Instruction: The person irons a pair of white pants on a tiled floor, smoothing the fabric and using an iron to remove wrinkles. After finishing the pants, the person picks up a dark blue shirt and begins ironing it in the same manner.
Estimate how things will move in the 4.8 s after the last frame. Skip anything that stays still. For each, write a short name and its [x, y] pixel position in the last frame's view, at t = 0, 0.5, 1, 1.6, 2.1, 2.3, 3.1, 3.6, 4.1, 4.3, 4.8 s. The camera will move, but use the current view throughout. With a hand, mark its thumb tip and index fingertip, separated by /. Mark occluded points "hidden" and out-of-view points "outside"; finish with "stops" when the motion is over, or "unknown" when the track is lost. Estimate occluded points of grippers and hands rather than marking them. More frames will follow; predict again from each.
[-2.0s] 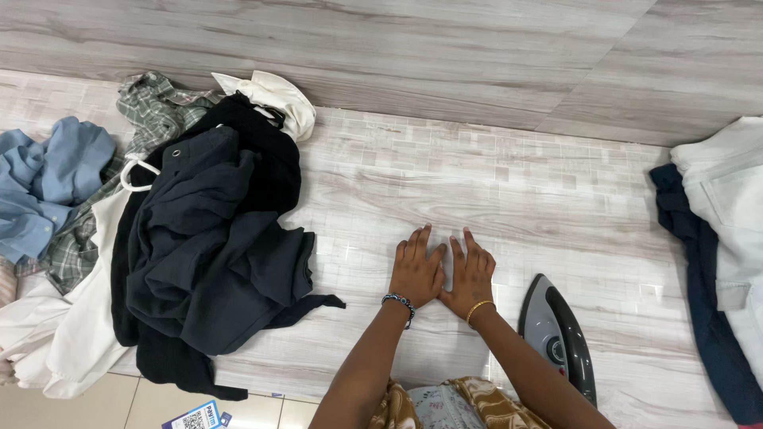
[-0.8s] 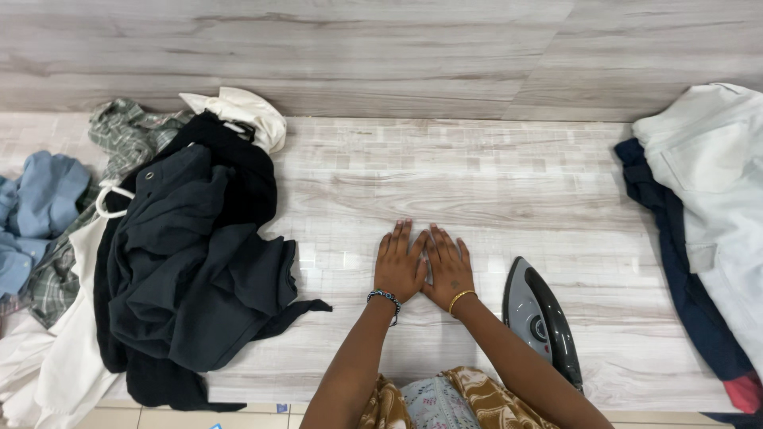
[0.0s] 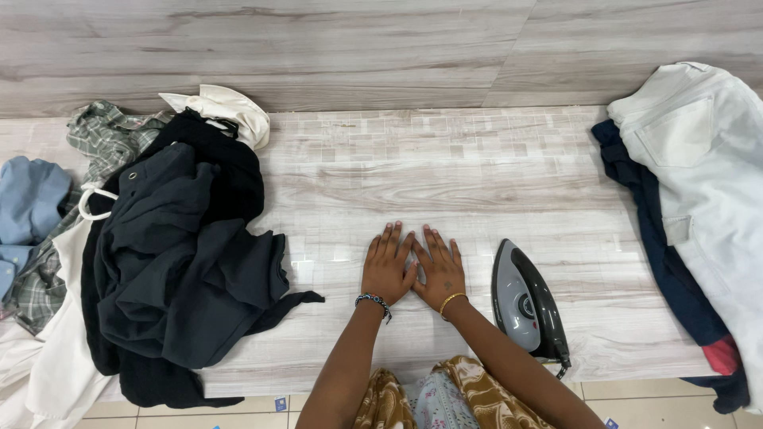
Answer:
white cargo pants: [711, 191] [711, 191] [711, 191] [753, 237] outside [589, 202] [391, 215] [387, 236] [369, 216] [368, 219] [382, 216]
left hand: [415, 261]/[411, 232] [408, 259]/[407, 235] [626, 226]/[644, 184] [670, 196]/[700, 197] [617, 169]/[656, 161] [427, 181]/[464, 164] [443, 256]/[445, 222] [428, 222]/[425, 216] [452, 266]/[444, 220] [453, 266]/[435, 221] [474, 250]/[454, 210]
right hand: [412, 267]/[413, 238] [432, 299]/[434, 267] [658, 258]/[702, 227] [704, 281]/[735, 246] [748, 235]/[743, 203] [543, 213]/[543, 192] [457, 270]/[455, 257] [493, 233]/[493, 229] [459, 275]/[476, 224] [470, 278]/[496, 219] [541, 253]/[560, 251]

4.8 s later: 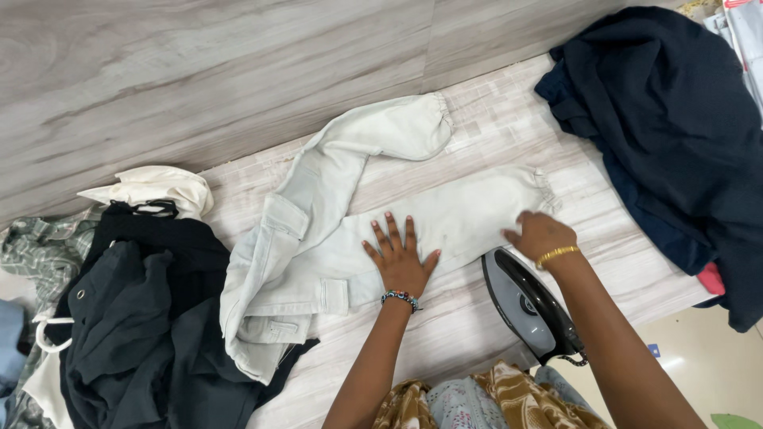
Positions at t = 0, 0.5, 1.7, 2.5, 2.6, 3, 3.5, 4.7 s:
white cargo pants: [336, 248] [341, 247] [387, 255] [373, 251] [373, 253] [392, 242] [384, 228] [381, 254]
gray and black iron: [528, 304] [532, 319] [565, 205] [519, 234] [525, 229] [497, 243] [504, 254] [472, 269]
left hand: [438, 250]/[406, 216] [439, 257]/[410, 226] [469, 257]/[456, 228] [441, 266]/[418, 233] [447, 265]/[427, 230] [390, 270]/[376, 246] [359, 213]/[365, 194] [386, 294]/[363, 270]
right hand: [502, 232]/[521, 222] [515, 303]/[518, 269] [550, 175]/[545, 153] [501, 210]/[493, 187] [509, 200]/[501, 176] [478, 215]/[468, 191] [485, 230]/[476, 209] [455, 250]/[444, 227]

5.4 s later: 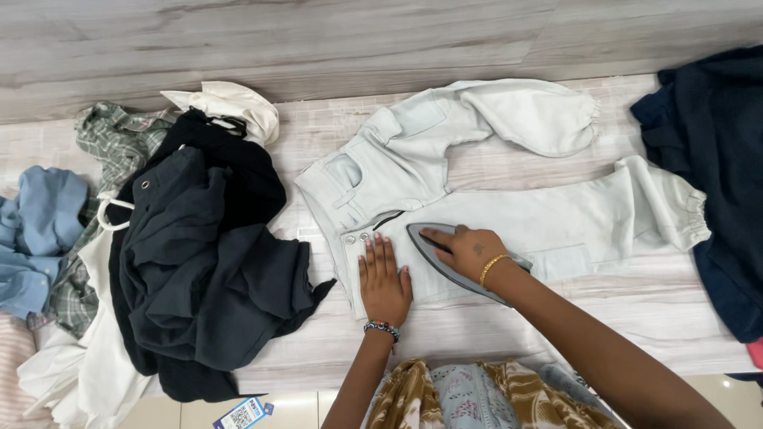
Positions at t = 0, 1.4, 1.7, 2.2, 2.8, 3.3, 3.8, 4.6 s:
white cargo pants: [439, 205] [447, 269] [436, 261] [425, 250] [438, 263] [424, 246] [417, 255] [426, 248]
gray and black iron: [463, 260] [434, 233] [447, 227] [493, 203] [494, 242] [509, 204] [547, 188] [585, 175]
left hand: [406, 266]/[386, 237] [385, 268]/[350, 247] [384, 268]/[350, 244] [385, 206]/[367, 193] [440, 246]/[417, 204] [481, 214]/[452, 177] [476, 226]/[450, 184] [519, 213]/[496, 167]
right hand: [435, 252]/[424, 229] [416, 217]/[400, 197] [425, 212]/[414, 189] [478, 175]/[474, 151] [472, 226]/[459, 197] [491, 175]/[484, 150] [530, 166]/[527, 145] [575, 145]/[578, 122]

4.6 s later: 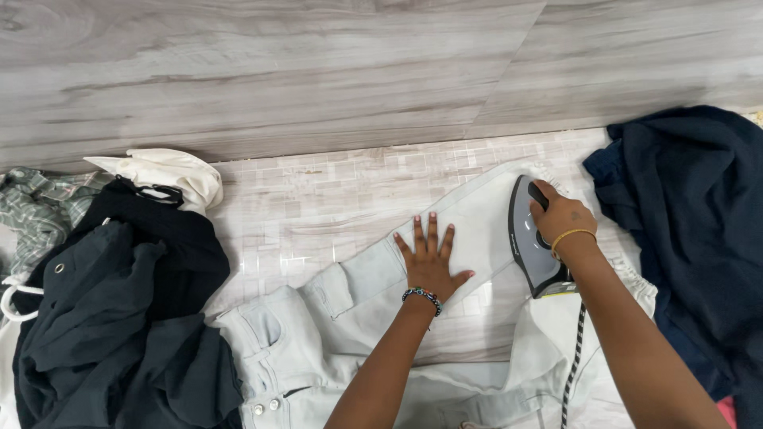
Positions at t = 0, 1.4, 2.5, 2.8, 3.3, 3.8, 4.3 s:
white cargo pants: [381, 312] [392, 336] [385, 330] [389, 322] [383, 326] [401, 304] [393, 308]
gray and black iron: [536, 236] [506, 280] [457, 269] [498, 247] [439, 264] [450, 257] [397, 272]
left hand: [474, 274]/[450, 225] [439, 329]/[403, 270] [409, 297]/[387, 257] [430, 281]/[412, 245] [402, 299]/[374, 261] [392, 255]/[379, 227] [330, 305]/[297, 276]
right hand: [525, 206]/[528, 182] [488, 250]/[492, 224] [443, 245]/[439, 218] [485, 210]/[490, 186] [422, 243]/[418, 216] [437, 233]/[431, 204] [374, 253]/[363, 228]

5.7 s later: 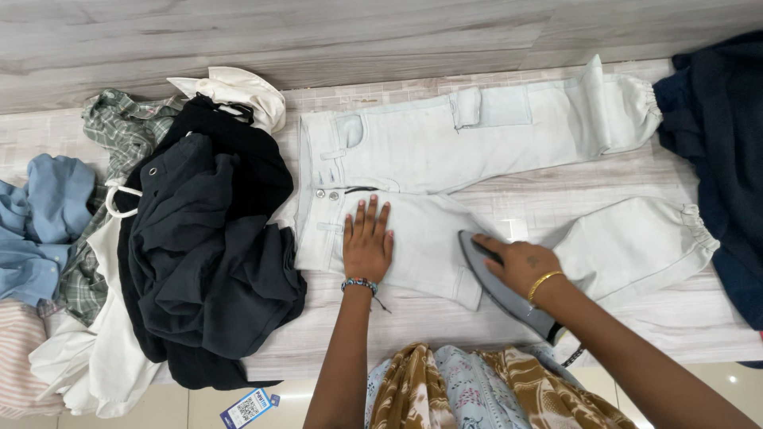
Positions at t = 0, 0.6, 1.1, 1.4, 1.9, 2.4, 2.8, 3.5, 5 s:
white cargo pants: [444, 191] [449, 179] [438, 188] [439, 189] [449, 183] [450, 190] [457, 184] [472, 167] [464, 194]
gray and black iron: [510, 286] [539, 284] [553, 261] [583, 276] [610, 264] [586, 316] [559, 311] [570, 315] [570, 315]
left hand: [389, 232]/[385, 203] [456, 245]/[456, 213] [497, 246]/[500, 213] [494, 248]/[493, 214] [523, 253]/[522, 218] [497, 267]/[500, 253] [483, 292]/[496, 267] [520, 165]/[511, 166] [514, 166]/[517, 163]
right hand: [488, 261]/[477, 235] [527, 262]/[521, 232] [543, 232]/[546, 205] [578, 244]/[582, 216] [610, 234]/[613, 207] [579, 340]/[538, 311] [547, 326]/[522, 294] [704, 164]/[696, 156] [631, 160]/[634, 140]

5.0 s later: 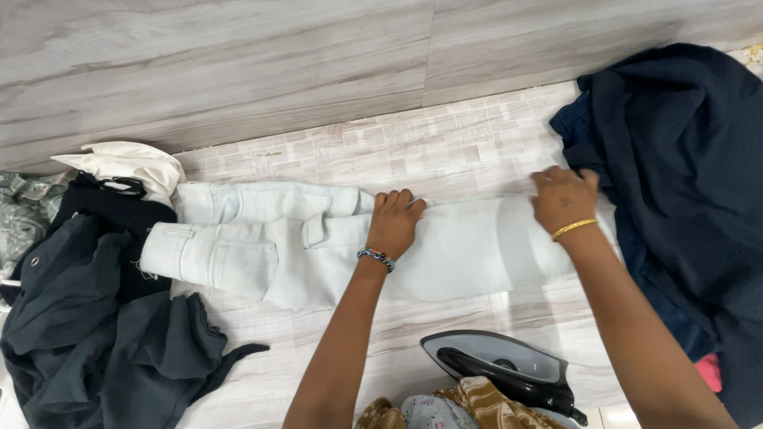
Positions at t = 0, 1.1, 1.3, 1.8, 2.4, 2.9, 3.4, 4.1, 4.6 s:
white cargo pants: [376, 244] [409, 233] [437, 249] [445, 251] [443, 260] [430, 260] [381, 254] [379, 245] [371, 249]
left hand: [418, 212]/[420, 208] [378, 179]/[368, 174] [402, 204]/[393, 202] [335, 246]/[321, 243] [342, 257]/[328, 253] [313, 246]/[308, 240] [439, 253]/[434, 220] [407, 249]/[399, 216] [448, 245]/[441, 211]
right hand: [530, 195]/[531, 175] [427, 193]/[432, 187] [454, 201]/[453, 194] [397, 242]/[392, 210] [399, 245]/[397, 211] [440, 244]/[446, 208] [462, 242]/[459, 218] [557, 201]/[597, 187] [478, 244]/[479, 230]

